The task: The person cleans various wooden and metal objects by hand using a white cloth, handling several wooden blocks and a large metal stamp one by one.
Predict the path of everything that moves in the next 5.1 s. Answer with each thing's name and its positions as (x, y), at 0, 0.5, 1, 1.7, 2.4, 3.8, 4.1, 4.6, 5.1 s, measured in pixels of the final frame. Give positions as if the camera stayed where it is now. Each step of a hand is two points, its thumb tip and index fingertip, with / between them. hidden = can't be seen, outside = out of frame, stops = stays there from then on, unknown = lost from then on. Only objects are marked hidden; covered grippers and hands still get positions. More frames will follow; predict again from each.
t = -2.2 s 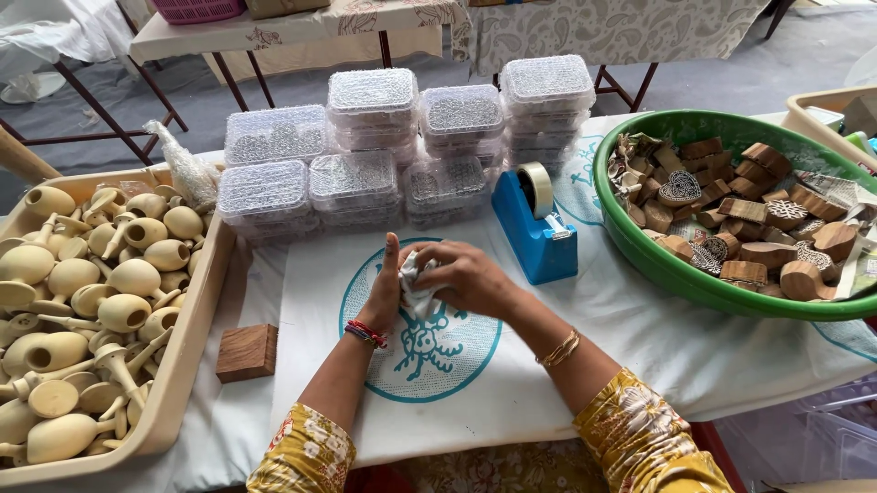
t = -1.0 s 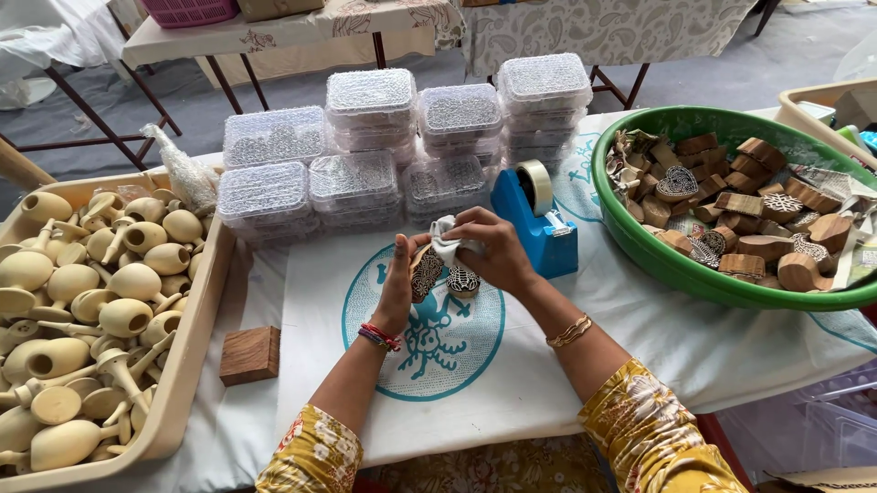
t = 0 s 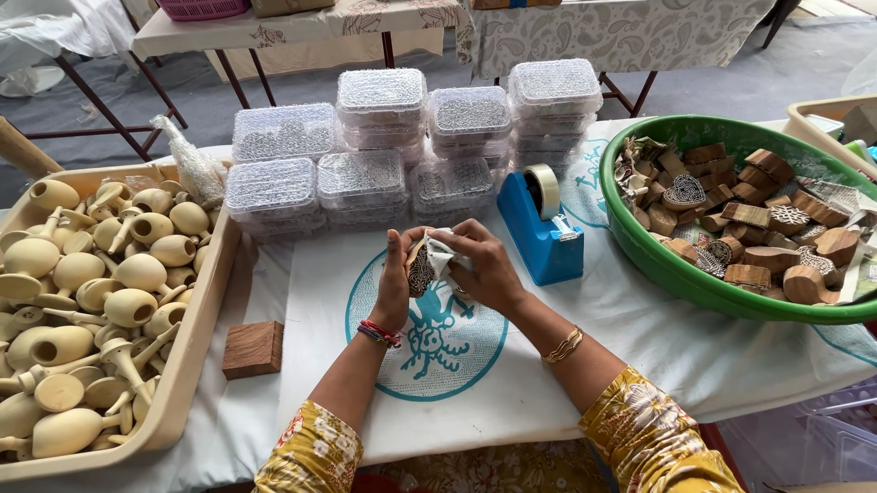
white cloth: (438, 255) (442, 256) (426, 270) (442, 251) (451, 244) (433, 261) (446, 250) stops
oblong carved wooden printing block: (419, 268) (422, 271) (418, 265) (435, 283) (437, 279) (409, 263) (434, 278) (442, 285) (434, 281)
left hand: (388, 235)/(432, 232) (398, 235)/(438, 234) (393, 236)/(433, 234) (426, 245)/(436, 235) (421, 244)/(434, 245) (389, 235)/(397, 224) (419, 241)/(426, 227) (424, 248)/(430, 230) (414, 243)/(432, 243)
right hand: (442, 266)/(430, 235) (440, 268)/(433, 233) (426, 284)/(416, 250) (439, 253)/(436, 248) (450, 250)/(446, 233) (427, 268)/(427, 266) (447, 253)/(443, 243) (448, 248)/(443, 243) (442, 256)/(441, 242)

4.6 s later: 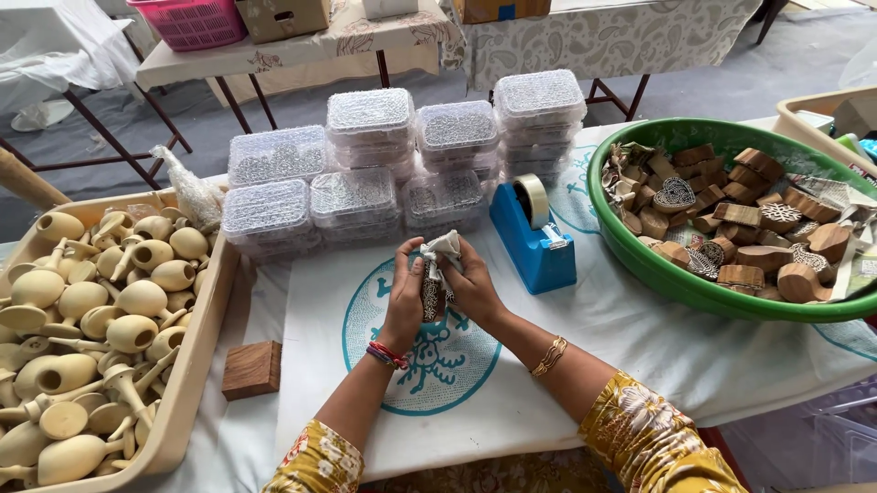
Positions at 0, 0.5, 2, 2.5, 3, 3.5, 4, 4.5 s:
white cloth: (441, 253) (441, 258) (456, 275) (450, 268) (467, 251) (452, 274) (446, 266) (444, 277)
oblong carved wooden printing block: (433, 293) (425, 290) (425, 300) (426, 297) (423, 252) (409, 251) (411, 276) (410, 278)
left hand: (413, 257)/(420, 239) (404, 253)/(422, 252) (399, 260)/(429, 240) (399, 259)/(424, 237) (425, 263)/(426, 245) (409, 259)/(394, 225) (396, 244)/(403, 233) (392, 241)/(407, 236)
right hand: (438, 256)/(433, 251) (432, 264)/(431, 251) (444, 296)/(427, 273) (436, 264)/(424, 267) (460, 247)/(451, 234) (438, 275)/(437, 245) (423, 287)/(420, 249) (422, 307)/(409, 251)

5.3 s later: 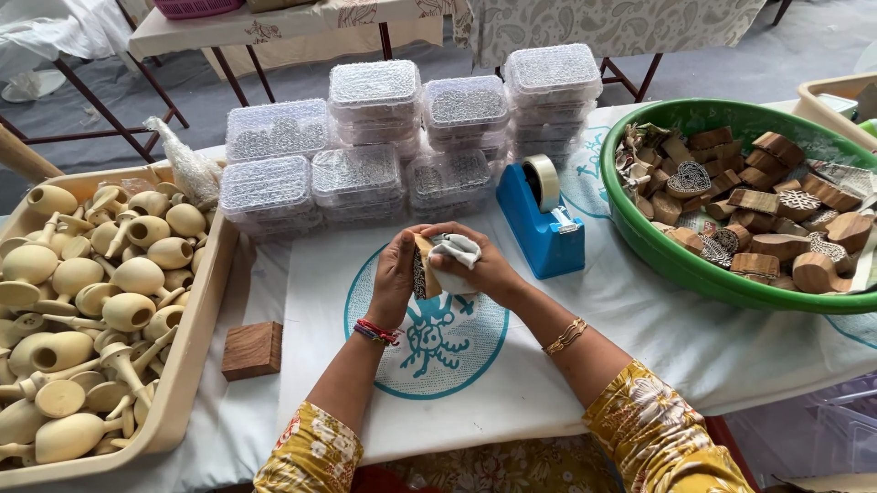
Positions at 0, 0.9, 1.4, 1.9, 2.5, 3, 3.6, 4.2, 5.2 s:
white cloth: (455, 260) (465, 263) (463, 257) (466, 252) (467, 255) (480, 253) (440, 291) (452, 266) (439, 273)
oblong carved wooden printing block: (425, 267) (429, 280) (430, 264) (434, 268) (435, 266) (440, 270) (405, 267) (408, 271) (418, 258)
left hand: (404, 236)/(434, 233) (414, 241)/(433, 217) (417, 238)/(441, 239) (427, 242)/(446, 240) (426, 242)/(442, 237) (432, 245)/(447, 230) (386, 223)/(410, 224) (392, 230)/(411, 221) (402, 233)/(423, 228)
right hand: (430, 262)/(424, 236) (439, 280)/(426, 252) (437, 254)/(434, 240) (441, 253)/(446, 251) (440, 254)/(443, 252) (454, 252)/(451, 257) (418, 304)/(421, 286) (433, 270)/(428, 246) (416, 297)/(417, 229)

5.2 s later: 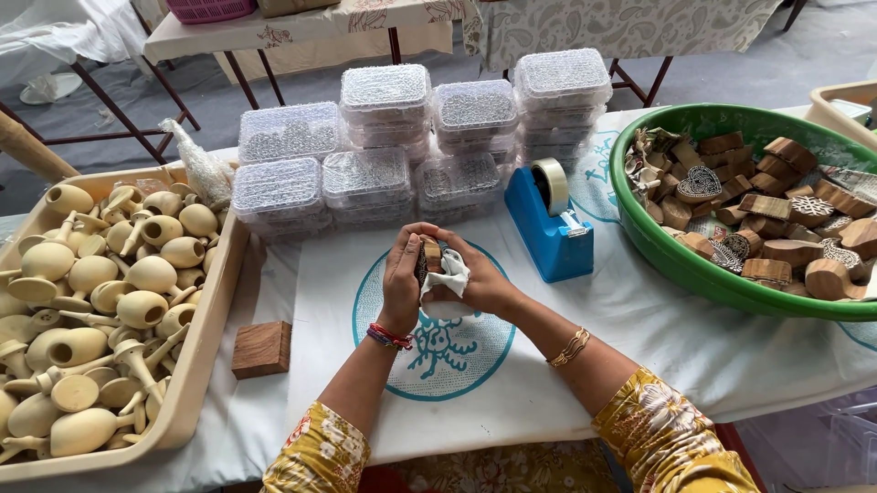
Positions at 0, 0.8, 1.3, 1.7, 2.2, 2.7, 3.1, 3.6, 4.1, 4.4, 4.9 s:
white cloth: (448, 275) (448, 281) (448, 277) (449, 280) (461, 272) (467, 270) (464, 266) (463, 267) (461, 268) (465, 274) (465, 280)
oblong carved wooden printing block: (428, 260) (430, 262) (431, 261) (432, 263) (431, 282) (434, 281) (438, 284) (429, 275) (430, 273) (431, 278) (433, 284)
left hand: (412, 235)/(433, 231) (413, 237)/(438, 238) (416, 238)/(440, 243) (417, 240)/(438, 236) (425, 243)/(445, 231) (429, 242)/(447, 223) (432, 244)/(447, 224) (412, 238)/(418, 209) (417, 236)/(428, 220) stops
right hand: (425, 299)/(427, 232) (428, 297)/(426, 235) (428, 291)/(425, 244) (427, 293)/(425, 244) (441, 274)/(433, 244) (446, 274)/(437, 252) (448, 261)/(448, 259) (444, 263)/(437, 249) (443, 271)/(444, 256) (443, 270)/(435, 262) (443, 282)/(441, 275)

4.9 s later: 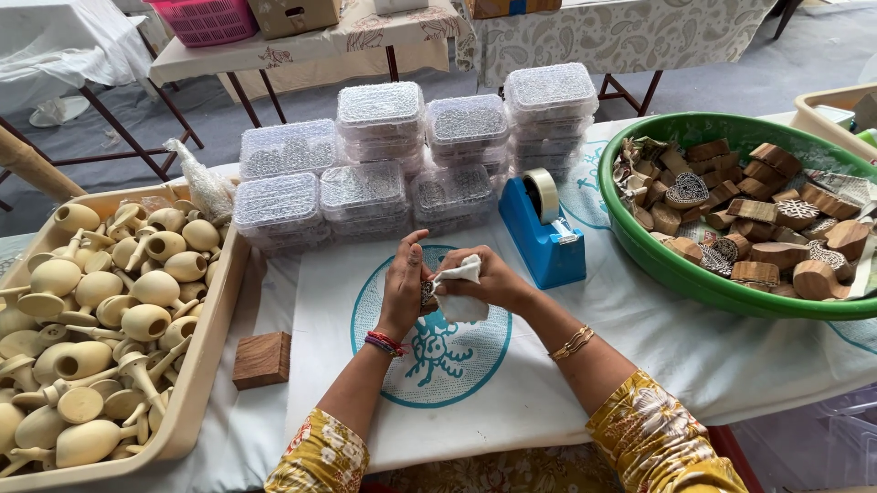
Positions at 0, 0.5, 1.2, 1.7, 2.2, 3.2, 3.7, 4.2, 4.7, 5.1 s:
white cloth: (460, 288) (457, 293) (448, 297) (454, 295) (449, 299) (455, 296) (460, 288) (460, 288) (448, 302) (464, 279)
oblong carved wooden printing block: (429, 292) (423, 290) (415, 280) (419, 288) (418, 289) (421, 299) (428, 303) (432, 308) (421, 302) (433, 276)
left hand: (417, 247)/(427, 232) (403, 246)/(422, 230) (402, 246)/(412, 231) (407, 243)/(419, 227) (399, 244)/(423, 231) (395, 250)/(431, 229) (409, 257)/(438, 229) (415, 263)/(435, 228) (400, 253)/(395, 218) (423, 248)/(441, 272)
right hand: (439, 290)/(437, 283) (434, 290)/(422, 285) (426, 303)/(417, 255) (431, 305)/(416, 271) (429, 315)/(420, 238) (435, 302)/(423, 235) (435, 288)/(424, 242) (437, 280)/(428, 263) (424, 303)/(414, 274) (446, 257)/(439, 250)

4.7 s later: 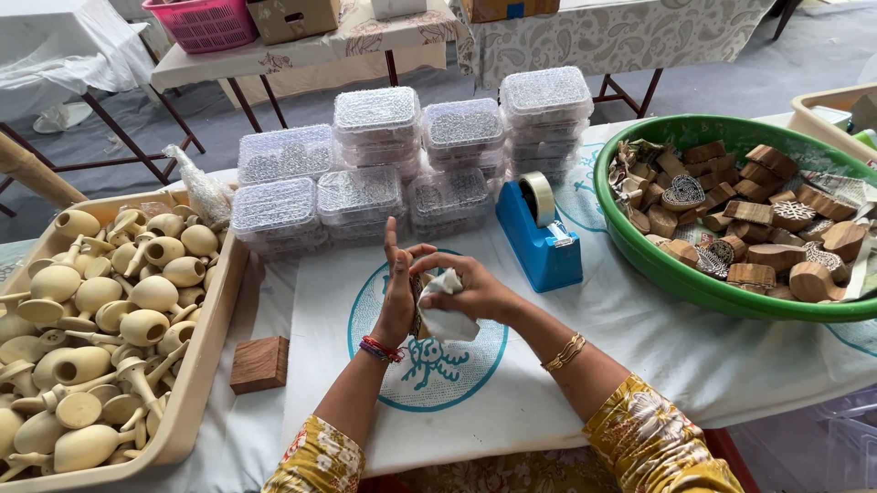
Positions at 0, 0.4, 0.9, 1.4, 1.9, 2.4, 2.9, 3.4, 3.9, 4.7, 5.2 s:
white cloth: (445, 304) (461, 281) (462, 293) (448, 306) (439, 324) (444, 328) (443, 324) (439, 325) (434, 311) (447, 304) (454, 289)
oblong carved wooden printing block: (419, 304) (431, 279) (423, 280) (407, 293) (408, 297) (413, 298) (412, 306) (414, 298) (417, 281) (428, 282) (425, 288)
left hand: (398, 255)/(393, 221) (420, 251)/(439, 274) (396, 244)/(426, 263) (369, 244)/(402, 261) (371, 243)/(407, 255) (386, 250)/(416, 254) (385, 251)/(416, 246) (390, 253)/(415, 236) (393, 249)/(422, 264) (407, 253)/(439, 273) (401, 261)/(430, 260)
right hand: (421, 306)/(411, 276) (443, 259)/(436, 252) (442, 280)/(433, 269) (425, 303)/(409, 278) (416, 325)/(409, 260) (420, 336)/(397, 267) (418, 314)/(401, 270) (415, 317)/(400, 270) (427, 284)/(409, 252) (435, 277)/(422, 245) (433, 281)/(433, 248)

